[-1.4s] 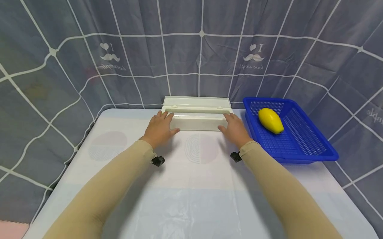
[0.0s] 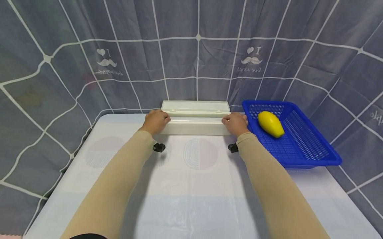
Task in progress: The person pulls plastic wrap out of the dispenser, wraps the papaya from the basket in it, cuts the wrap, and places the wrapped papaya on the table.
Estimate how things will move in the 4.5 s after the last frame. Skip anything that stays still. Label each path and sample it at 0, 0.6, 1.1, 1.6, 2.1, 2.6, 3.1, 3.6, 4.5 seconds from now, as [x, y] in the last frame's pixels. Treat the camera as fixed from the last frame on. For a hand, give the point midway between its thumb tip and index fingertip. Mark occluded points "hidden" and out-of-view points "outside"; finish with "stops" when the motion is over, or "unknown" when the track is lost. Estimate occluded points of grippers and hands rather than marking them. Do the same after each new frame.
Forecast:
clear plastic wrap sheet: [196, 120] [196, 120] [196, 118] [196, 117] [196, 116] [196, 115] [198, 111] [199, 108] [199, 102]
left hand: [168, 119] [167, 118] [167, 116] [166, 114] [165, 111] [165, 106] [165, 100] [163, 95] [158, 81]
right hand: [221, 120] [222, 118] [224, 115] [225, 114] [226, 111] [230, 105] [234, 101] [238, 97] [246, 85]

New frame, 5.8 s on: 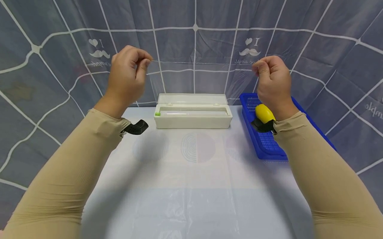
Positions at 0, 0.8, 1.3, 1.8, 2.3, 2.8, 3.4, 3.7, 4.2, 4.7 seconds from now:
clear plastic wrap sheet: [197, 88] [197, 105] [197, 128] [196, 147] [194, 151] [194, 151] [195, 152] stops
left hand: [147, 59] [146, 94] [154, 127] [161, 156] [163, 161] [165, 172] [165, 181] [163, 183] [162, 183] [159, 178]
right hand: [255, 64] [258, 92] [249, 128] [234, 157] [227, 159] [224, 168] [225, 179] [227, 179] stops

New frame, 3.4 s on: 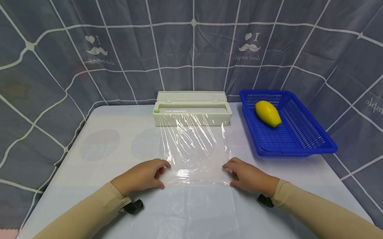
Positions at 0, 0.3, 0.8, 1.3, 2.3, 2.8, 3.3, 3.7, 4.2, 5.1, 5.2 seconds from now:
right hand: [225, 177] [227, 177] [228, 176] [229, 176] [229, 176] [232, 177] [245, 140] [269, 99] [270, 107] [266, 115] [265, 115]

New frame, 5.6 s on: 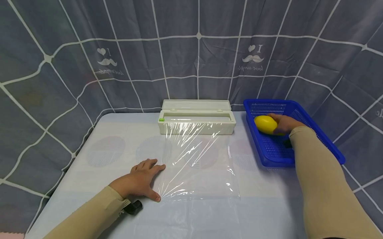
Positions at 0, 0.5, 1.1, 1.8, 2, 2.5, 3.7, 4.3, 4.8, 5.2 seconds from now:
yellow papaya: [267, 125] [269, 121] [257, 104] [211, 136] [204, 146] [198, 157] [195, 164] stops
right hand: [268, 125] [271, 121] [258, 103] [212, 135] [205, 144] [197, 157] [194, 163] [195, 162] [199, 160] [200, 160]

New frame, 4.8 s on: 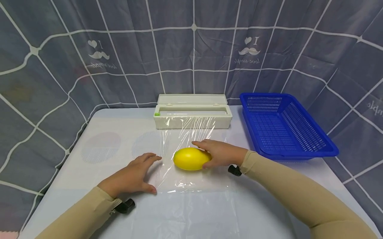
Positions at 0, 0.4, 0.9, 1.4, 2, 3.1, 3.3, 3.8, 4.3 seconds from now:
clear plastic wrap sheet: [194, 153] [194, 153] [194, 153] [194, 153] [194, 153] [194, 152] [194, 151] [193, 147] [193, 142]
left hand: [157, 175] [156, 174] [155, 181] [151, 189] [150, 196] [154, 190] [153, 187] [152, 179] [153, 162]
right hand: [195, 155] [197, 156] [203, 151] [228, 184] [231, 192] [232, 187] [234, 184] [234, 169] [230, 154]

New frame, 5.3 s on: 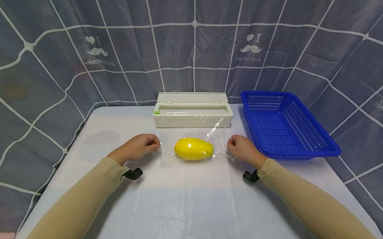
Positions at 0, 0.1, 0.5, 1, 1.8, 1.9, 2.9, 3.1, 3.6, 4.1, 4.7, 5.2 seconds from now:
yellow papaya: [193, 149] [193, 149] [194, 149] [193, 148] [194, 147] [194, 147] [194, 145] [194, 145] [194, 145] [194, 143] [194, 140] [193, 138]
clear plastic wrap sheet: [193, 139] [193, 139] [194, 138] [194, 138] [194, 137] [194, 137] [194, 135] [194, 134] [194, 134] [194, 133] [194, 130] [193, 129]
left hand: [156, 148] [156, 148] [160, 150] [160, 147] [174, 151] [174, 151] [177, 149] [176, 147] [178, 145] [177, 143] [177, 138] [178, 136]
right hand: [229, 147] [228, 147] [227, 149] [226, 149] [225, 148] [225, 148] [204, 148] [205, 148] [204, 147] [205, 144] [205, 138] [205, 136]

